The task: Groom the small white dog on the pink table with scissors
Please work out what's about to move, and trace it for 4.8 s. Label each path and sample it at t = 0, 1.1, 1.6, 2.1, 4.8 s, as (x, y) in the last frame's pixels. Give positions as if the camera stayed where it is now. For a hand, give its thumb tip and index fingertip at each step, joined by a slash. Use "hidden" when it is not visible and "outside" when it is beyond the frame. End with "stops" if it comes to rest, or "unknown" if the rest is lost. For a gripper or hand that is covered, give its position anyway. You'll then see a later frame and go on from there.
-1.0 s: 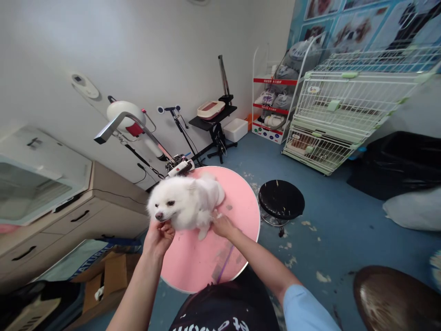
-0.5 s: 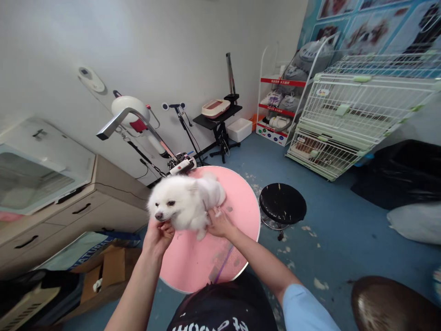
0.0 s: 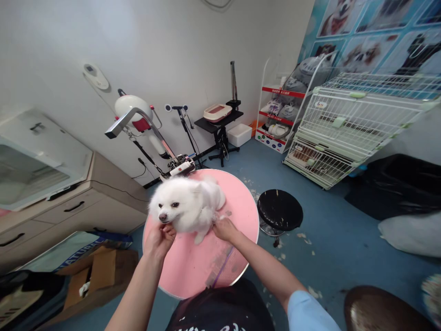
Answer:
metal grooming scissors: hidden (205, 225) (211, 222) (209, 218) (185, 244)

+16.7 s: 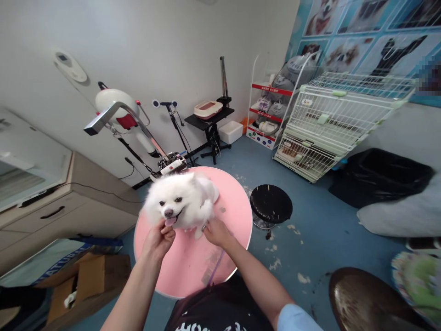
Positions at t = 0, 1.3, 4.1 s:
small white dog: (183, 200) (172, 209) (180, 199)
metal grooming scissors: (205, 225) (187, 275) (199, 199)
left hand: (169, 218)/(163, 220) (170, 299)/(172, 301) (166, 219)/(153, 217)
right hand: (204, 225)/(200, 216) (197, 298)/(194, 277) (212, 205)/(208, 204)

